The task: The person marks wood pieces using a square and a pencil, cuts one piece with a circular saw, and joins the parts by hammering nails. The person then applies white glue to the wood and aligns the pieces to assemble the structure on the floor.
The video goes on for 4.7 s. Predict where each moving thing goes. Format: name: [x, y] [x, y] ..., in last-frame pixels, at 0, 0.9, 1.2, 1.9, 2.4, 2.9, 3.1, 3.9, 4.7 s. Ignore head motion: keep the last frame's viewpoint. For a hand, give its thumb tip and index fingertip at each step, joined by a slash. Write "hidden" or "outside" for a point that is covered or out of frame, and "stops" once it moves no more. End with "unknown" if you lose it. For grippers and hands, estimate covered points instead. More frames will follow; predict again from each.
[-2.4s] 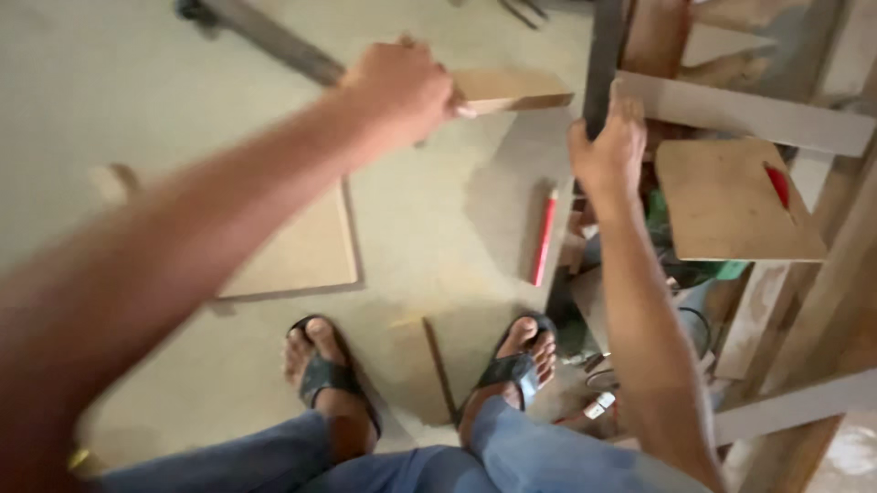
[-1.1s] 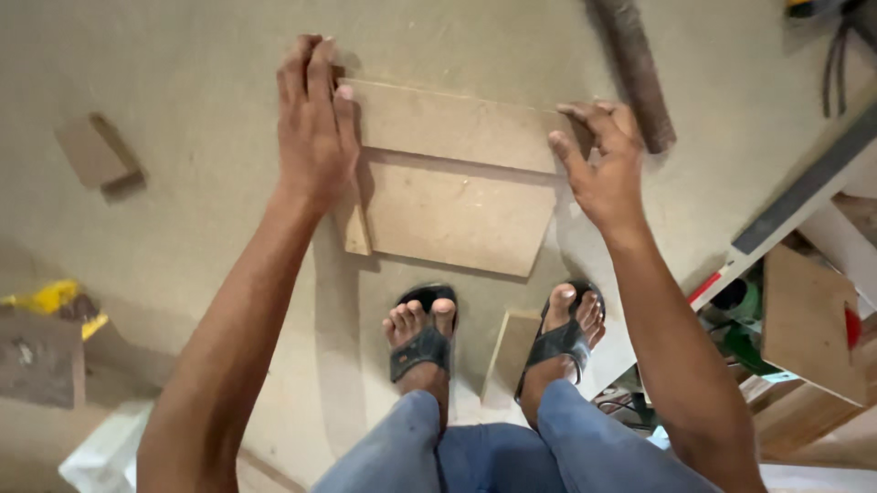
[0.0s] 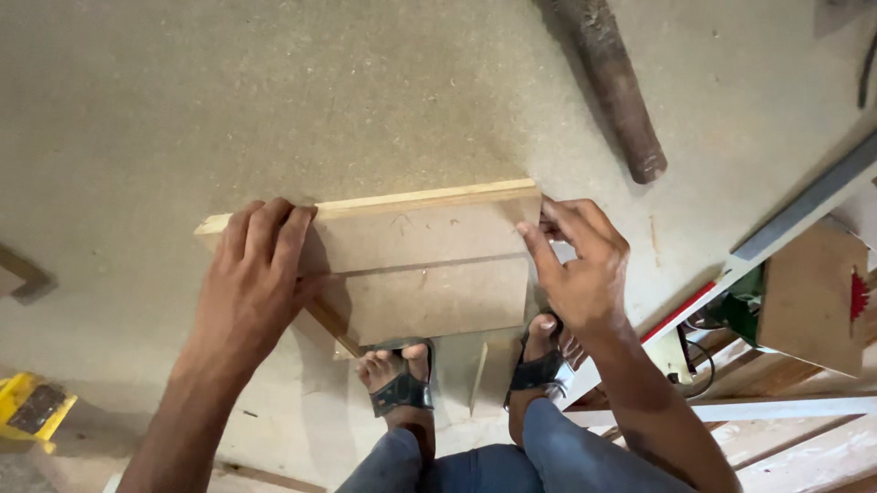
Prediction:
flat MDF plank with angled end: [418, 233] [392, 232] [394, 234] [406, 218] [419, 211] [424, 185] [427, 184] [430, 186] [416, 207]
MDF panel with nailed wooden strip: [418, 294] [408, 290] [378, 303] [413, 271] [461, 260] [469, 238] [475, 237] [484, 238] [423, 439]
left hand: [317, 285]/[303, 209] [294, 292]/[233, 204] [292, 287]/[223, 213] [303, 273]/[260, 204] [310, 255]/[276, 184] [312, 235]/[273, 161] [316, 236]/[279, 162] [309, 233]/[272, 157] [545, 311]/[558, 260]
right hand: [525, 226]/[537, 198] [526, 226]/[539, 199] [525, 224]/[539, 201] [529, 216]/[541, 192] [536, 216]/[559, 174] [544, 217]/[561, 201] [549, 215]/[567, 192] [547, 186]/[569, 150] [719, 320]/[731, 305]

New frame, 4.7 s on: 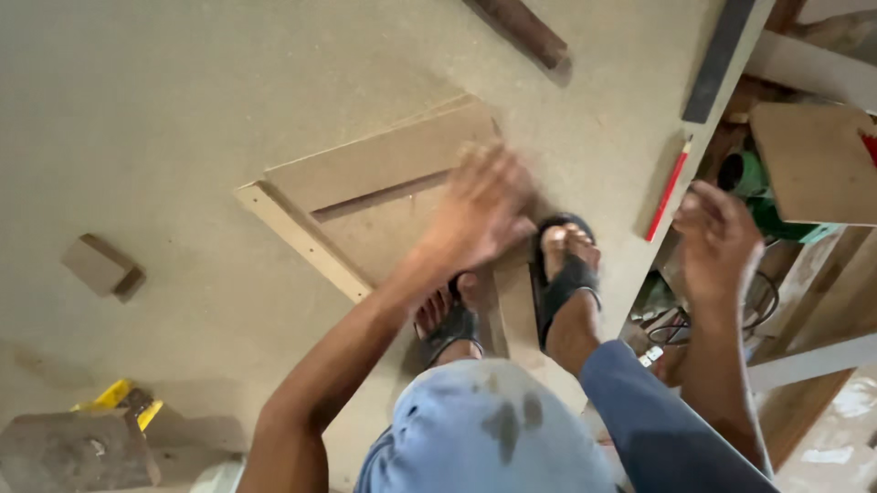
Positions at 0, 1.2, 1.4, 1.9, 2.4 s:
flat MDF plank with angled end: [384, 160] [557, 34] [569, 20] [564, 13] [544, 5]
black metal try square: [717, 58] outside [641, 16] [620, 43] [600, 37]
green circular saw with wooden base plate: [806, 171] [806, 171] [806, 171] [806, 171] [686, 147]
left hand: [524, 237]/[518, 181] [542, 83]/outside [544, 68]/outside [540, 58]/outside [536, 57]/outside
right hand: [689, 200]/[697, 187] [643, 65]/[675, 39] [617, 128]/[655, 100] [641, 210]/[656, 194] [690, 182]/[670, 168]

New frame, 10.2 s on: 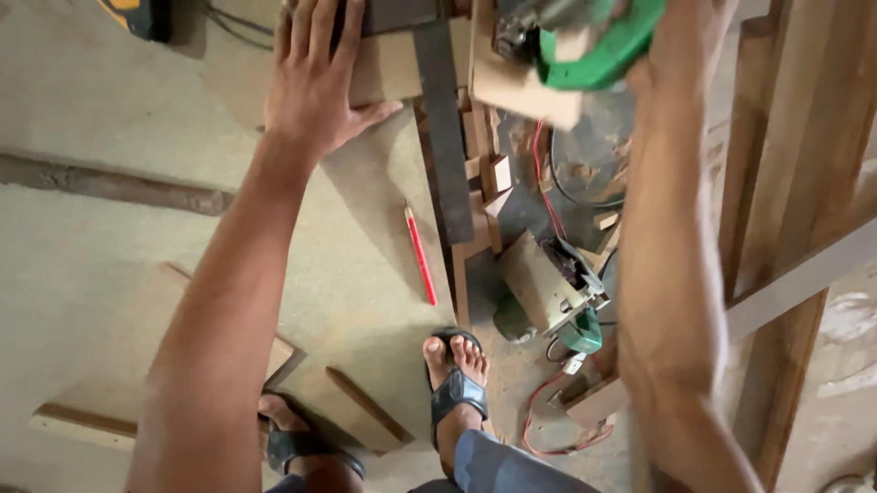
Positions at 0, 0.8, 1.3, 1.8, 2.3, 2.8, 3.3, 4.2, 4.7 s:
flat MDF plank with angled end: [359, 71] [409, 47] [479, 60] [472, 84] [482, 76] outside [88, 162] [68, 331] [121, 249]
black metal try square: [438, 89] [509, 62] [566, 8] outside outside stops
green circular saw with wooden base plate: [569, 48] outside stops
left hand: [393, 110]/outside [388, 103]/[364, 1] [444, 92]/[444, 52] [436, 109]/[431, 40] [432, 66]/outside [410, 50]/[402, 4] [409, 63]/[404, 21] [414, 49]/outside [415, 25]/outside
right hand: outside [656, 161]/[642, 151] [565, 93]/[593, 49] [505, 138]/[513, 58] [509, 128]/[507, 56] [642, 50]/outside [451, 236]/[302, 105] [284, 287]/[115, 304] [336, 224]/[204, 236]

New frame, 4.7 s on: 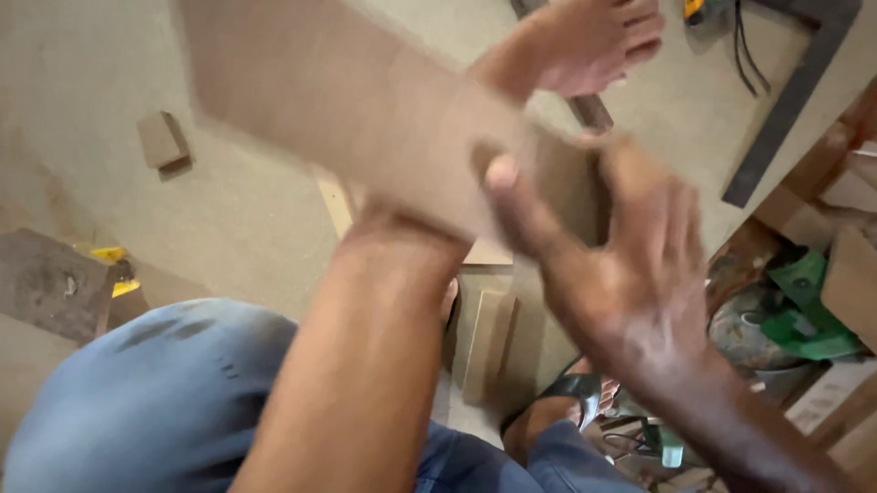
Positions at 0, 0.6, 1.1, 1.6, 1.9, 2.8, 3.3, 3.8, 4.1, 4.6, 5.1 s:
flat MDF plank with angled end: [391, 116] [479, 65] [393, 109] [447, 91] [451, 105] [449, 139] [454, 104] [462, 97] [461, 108] [452, 115] [454, 111]
MDF panel with nailed wooden strip: [340, 205] [340, 205] [362, 145] [434, 115] [453, 143] [456, 189] [463, 151] [469, 139] [460, 142] [452, 149] [456, 150]
left hand: [630, 86]/[654, 51] [334, 50]/[344, 37] [318, 80]/[321, 71] [375, 151]/[352, 74] [376, 156]/[356, 86] [377, 154]/[358, 82] [372, 148]/[355, 81] [378, 150]/[366, 78] [387, 157]/[360, 92] [383, 168]/[356, 99] [383, 168]/[358, 90]
right hand: [546, 212]/[517, 168] [528, 149]/[546, 57] [463, 150]/[445, 74] [524, 96]/[553, 23] [558, 98]/[567, 73] [592, 79]/[587, 66] [553, 111]/[564, 118] [565, 89]/[566, 60] [564, 98]/[558, 69] [558, 102]/[557, 74] [562, 101]/[564, 73]

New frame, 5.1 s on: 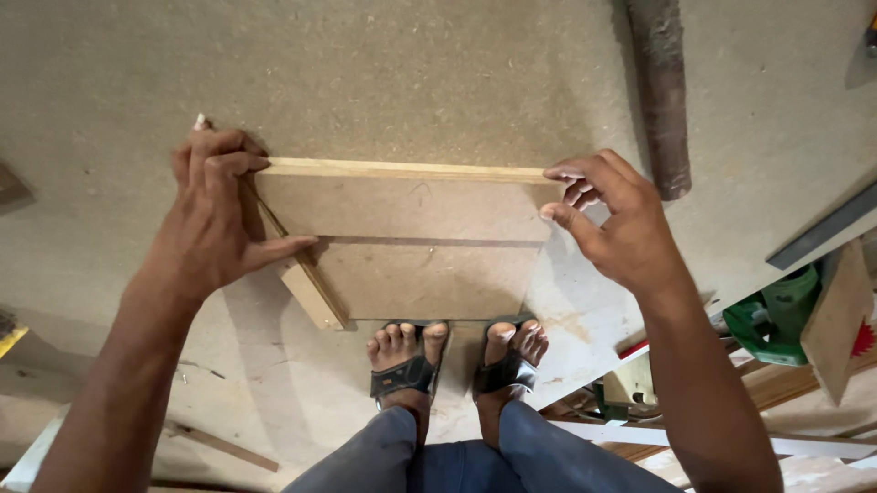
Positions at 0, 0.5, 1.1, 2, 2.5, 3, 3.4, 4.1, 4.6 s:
flat MDF plank with angled end: [407, 203] [408, 200] [394, 202] [357, 199] [365, 191] [374, 190] [365, 268] [330, 426] [330, 426]
MDF panel with nailed wooden strip: [415, 271] [413, 270] [398, 272] [365, 270] [374, 261] [381, 262] [378, 322] outside outside
short narrow wood strip: hidden hidden hidden hidden hidden hidden hidden [489, 433] [475, 353]
left hand: [314, 251]/[256, 156] [316, 254]/[260, 155] [303, 216]/[254, 163] [288, 218]/[244, 170] [289, 216]/[248, 165] [286, 203]/[252, 163] [343, 257]/[275, 231] [468, 371]/[473, 350] [454, 349]/[491, 327]
right hand: [544, 211]/[550, 174] [544, 209]/[550, 169] [543, 205]/[545, 164] [537, 206]/[538, 162] [536, 206]/[535, 159] [537, 198]/[535, 153] [551, 187]/[552, 149] [507, 213]/[518, 185] [594, 224]/[605, 206]

